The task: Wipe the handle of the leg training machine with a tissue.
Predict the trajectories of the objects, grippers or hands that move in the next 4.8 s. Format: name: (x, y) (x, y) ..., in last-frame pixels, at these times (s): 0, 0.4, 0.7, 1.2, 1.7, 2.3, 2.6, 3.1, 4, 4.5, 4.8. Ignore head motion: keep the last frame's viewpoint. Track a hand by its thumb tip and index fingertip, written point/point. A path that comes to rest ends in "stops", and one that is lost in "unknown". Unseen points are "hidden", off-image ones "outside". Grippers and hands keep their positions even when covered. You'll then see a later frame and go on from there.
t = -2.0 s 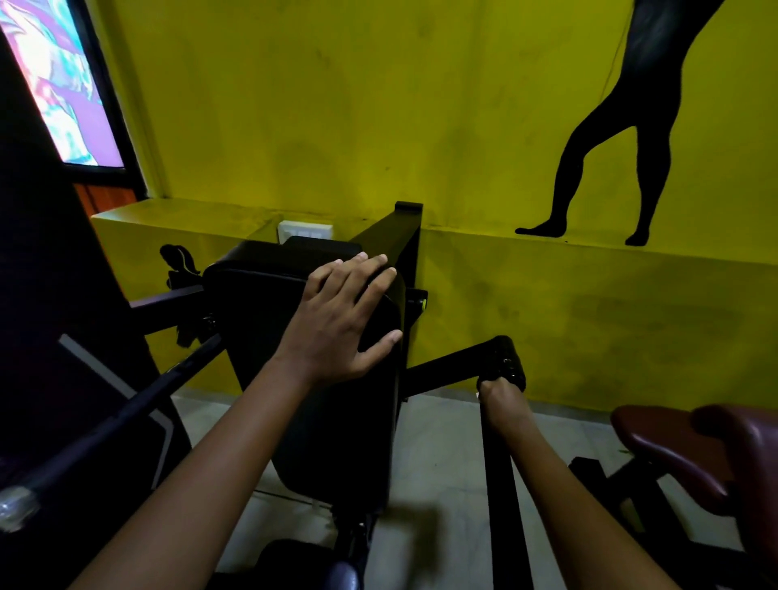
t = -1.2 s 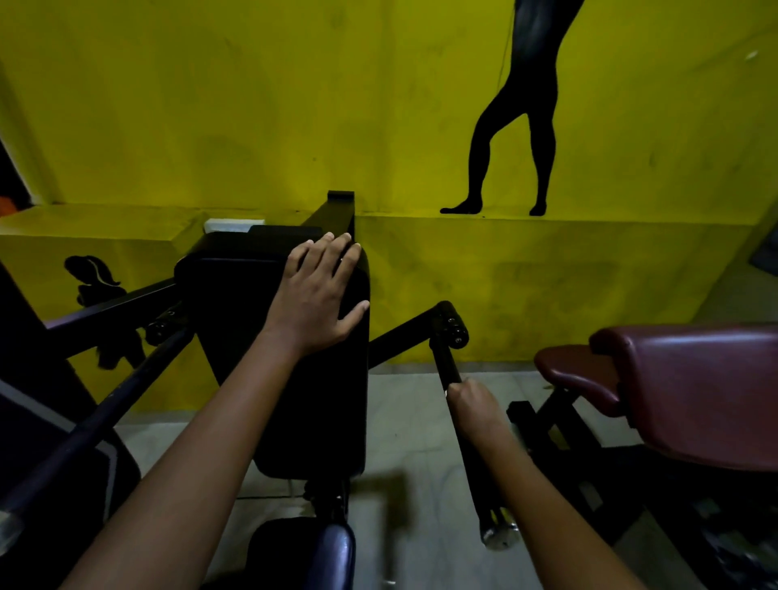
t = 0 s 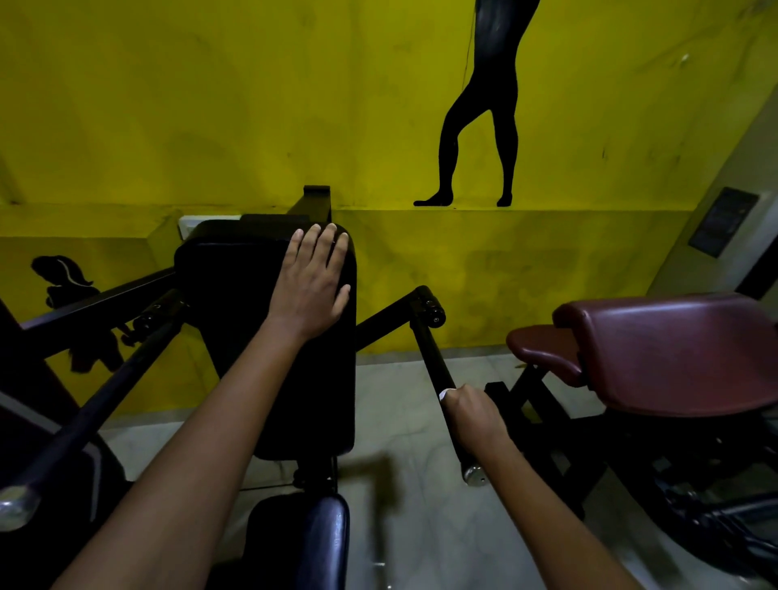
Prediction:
white tissue: (444, 394) (450, 405) (458, 422) (463, 438) (455, 423) hidden hidden hidden (415, 318) (423, 322) (430, 331)
left hand: (342, 286)/(337, 235) (342, 287)/(339, 233) (343, 288)/(340, 232) (342, 289)/(338, 234) (349, 288)/(338, 236) (353, 279)/(339, 234) stops
right hand: (461, 405)/(453, 400) (469, 421)/(460, 412) (479, 445)/(468, 430) (482, 454)/(474, 447) (465, 434)/(457, 429) (443, 382)/(438, 382) (434, 361)/(431, 362) (429, 335)/(425, 336) (423, 320)/(419, 319) (430, 325)/(426, 322) (428, 333)/(431, 333)

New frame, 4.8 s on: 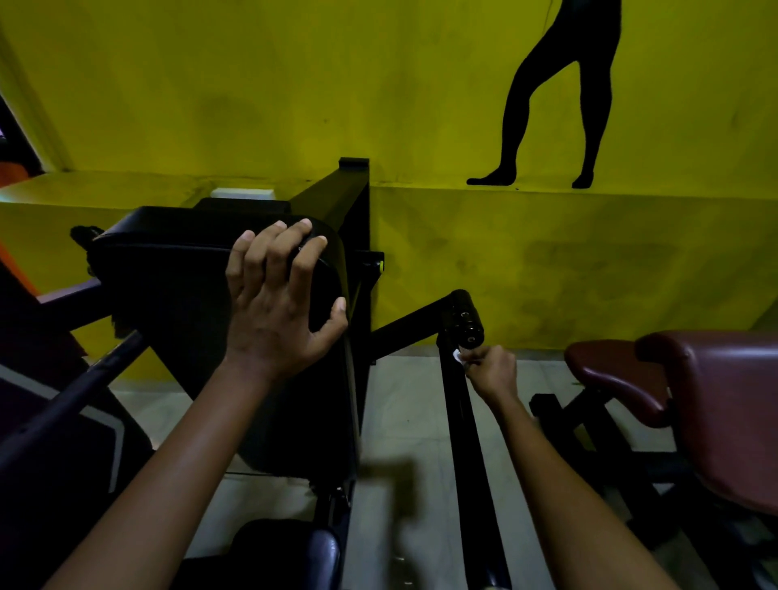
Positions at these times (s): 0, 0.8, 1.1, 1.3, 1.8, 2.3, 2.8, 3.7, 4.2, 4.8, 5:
white tissue: (459, 356) (465, 402) (467, 427) (472, 448) (481, 502) (492, 552) (492, 521) (462, 380) (456, 347) (459, 344) (464, 356)
left hand: (338, 293)/(313, 234) (336, 294)/(312, 233) (335, 297)/(310, 233) (336, 299)/(313, 234) (327, 305)/(309, 237) (326, 310)/(309, 241) (326, 313)/(311, 243) (332, 299)/(313, 237) stops
right hand: (456, 358)/(461, 358) (465, 407)/(467, 405) (470, 431)/(471, 428) (471, 450)/(475, 448) (482, 504)/(487, 506) (491, 551)/(502, 560) (493, 514)/(495, 527) (461, 379)/(467, 380) (463, 343)/(465, 345) (461, 341)/(466, 348) (459, 354)/(460, 351)

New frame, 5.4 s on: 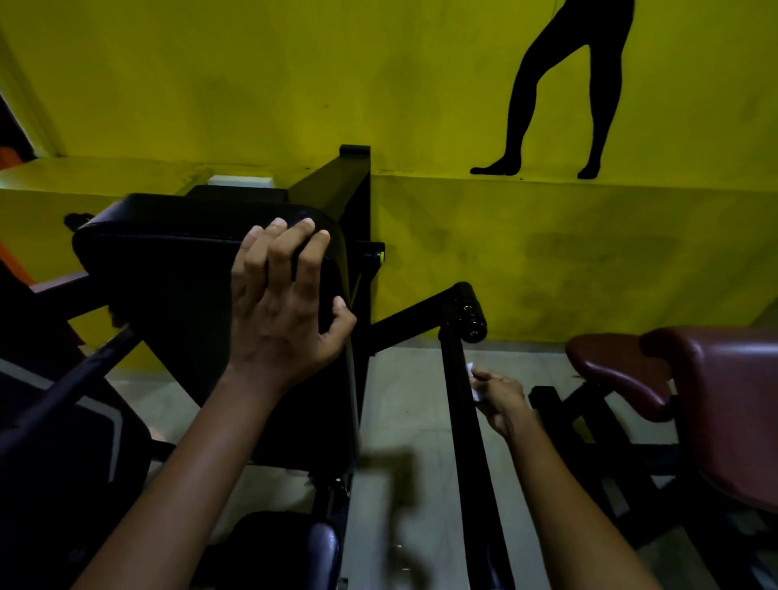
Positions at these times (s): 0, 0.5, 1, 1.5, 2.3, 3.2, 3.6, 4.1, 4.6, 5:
white tissue: (473, 381) (495, 450) (536, 567) (508, 474) (459, 337) hidden hidden hidden hidden hidden
right hand: (471, 387)/(469, 375) (489, 454)/(483, 437) (529, 569)/(518, 563) (515, 476)/(508, 473) (460, 335)/(472, 335) (448, 388)/(448, 391) (464, 482)/(451, 487) (469, 512)/(461, 517) (483, 567)/(488, 578) (453, 414)/(456, 418)

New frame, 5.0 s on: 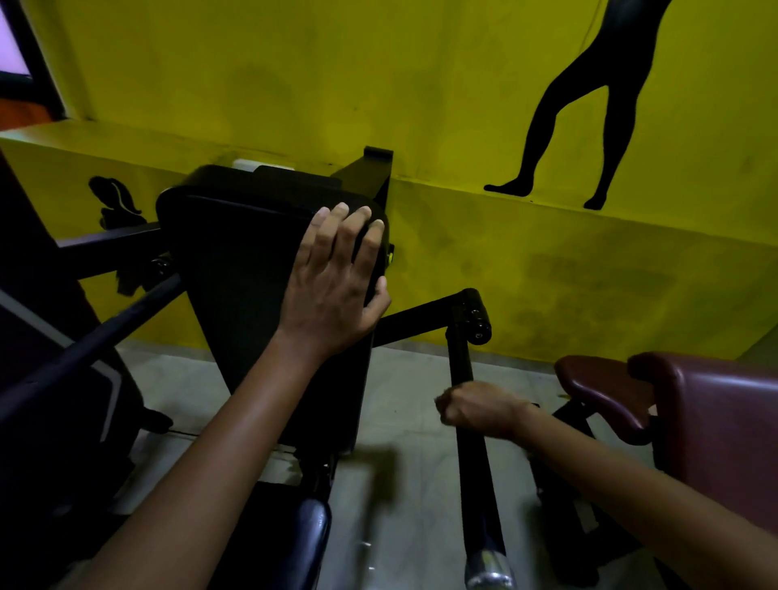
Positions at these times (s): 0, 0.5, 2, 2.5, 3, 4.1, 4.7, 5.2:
white tissue: hidden hidden (288, 385) outside outside (51, 241) (100, 221) (124, 208)
left hand: (378, 272)/(370, 217) (379, 272)/(371, 219) (69, 465)/(70, 429) outside outside (30, 230)/(45, 215) (88, 214)/(105, 191) (117, 222)/(120, 210)
right hand: (456, 401)/(457, 405) (446, 333)/(444, 333) (295, 388)/(287, 400) outside outside (67, 216)/(63, 228) (106, 197)/(109, 194) (106, 210)/(138, 223)

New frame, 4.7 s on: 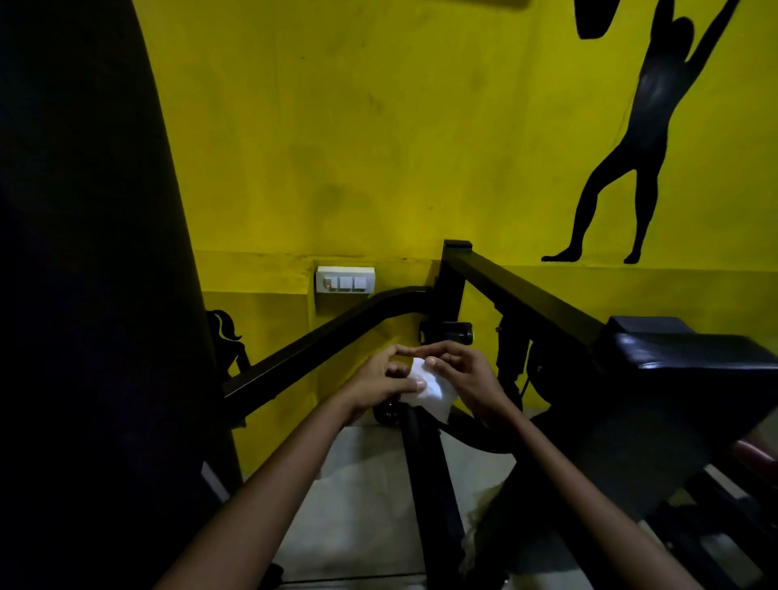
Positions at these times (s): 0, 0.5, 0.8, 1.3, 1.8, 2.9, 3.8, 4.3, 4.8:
white tissue: (429, 388) (422, 367) (421, 369) (418, 391) (405, 418) (410, 439) (422, 490) (429, 537) outside
left hand: (424, 385)/(421, 356) (417, 382)/(417, 369) (414, 379)/(414, 380) (395, 403)/(401, 378) (398, 411)/(410, 391) (407, 423)/(417, 408) (420, 462)/(429, 445) (429, 498)/(439, 479) (437, 525)/(445, 502)
right hand: (427, 362)/(424, 358) (420, 375)/(431, 378) (417, 375)/(425, 374) (425, 396)/(415, 382) (416, 433)/(399, 411) (413, 465)/(405, 445) (429, 521)/(418, 498) (435, 569)/(428, 550) outside

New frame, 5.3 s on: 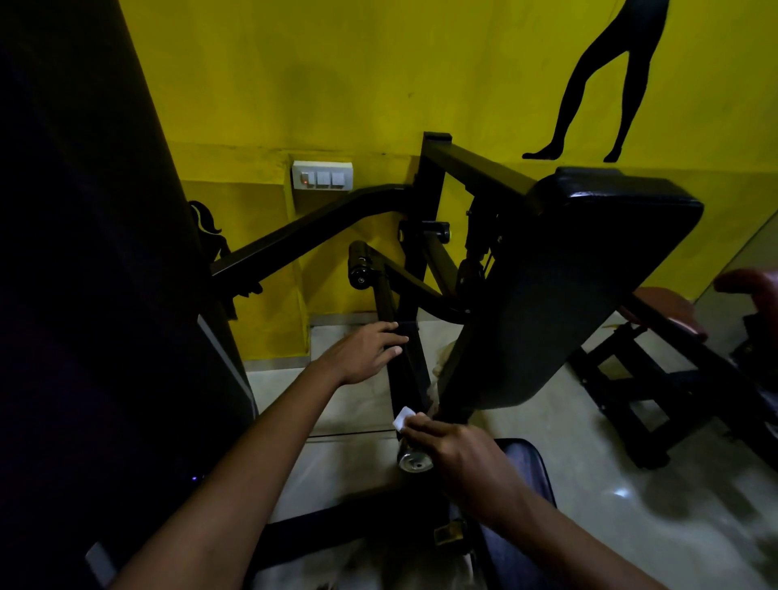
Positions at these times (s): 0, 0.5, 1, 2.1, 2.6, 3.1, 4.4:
white tissue: (404, 418) hidden hidden (379, 293) (391, 278) (393, 298) (410, 369)
left hand: (398, 345)/(406, 334) (398, 340)/(403, 325) (390, 312)/(393, 299) (374, 272)/(380, 262) (380, 277)/(381, 263) (380, 291)/(384, 275) (395, 336)/(395, 316)
right hand: (431, 460)/(396, 425) (419, 431)/(397, 413) (395, 363)/(385, 353) (392, 305)/(378, 283) (391, 280)/(388, 285) (398, 309)/(394, 313) (412, 384)/(409, 361)

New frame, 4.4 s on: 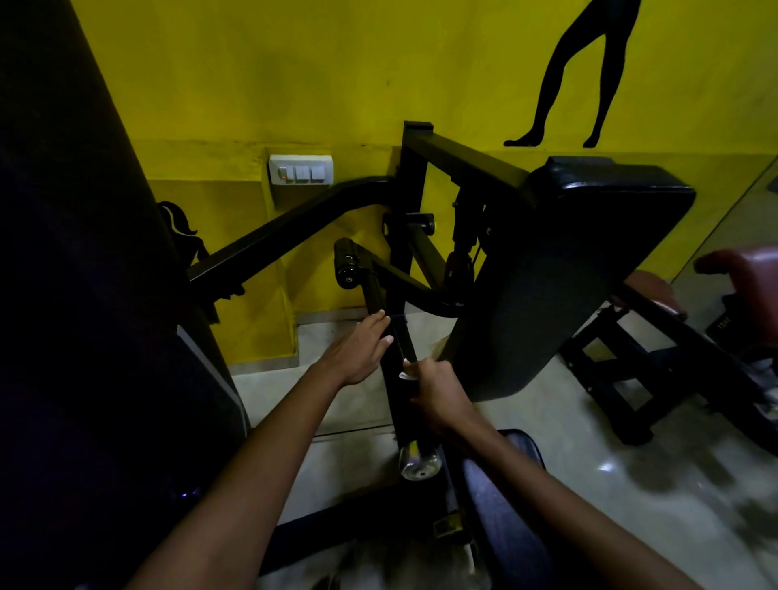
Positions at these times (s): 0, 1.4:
white tissue: (407, 372) (391, 278)
left hand: (389, 337)/(387, 316) (369, 288)/(367, 266)
right hand: (410, 388)/(406, 364) (388, 276)/(390, 276)

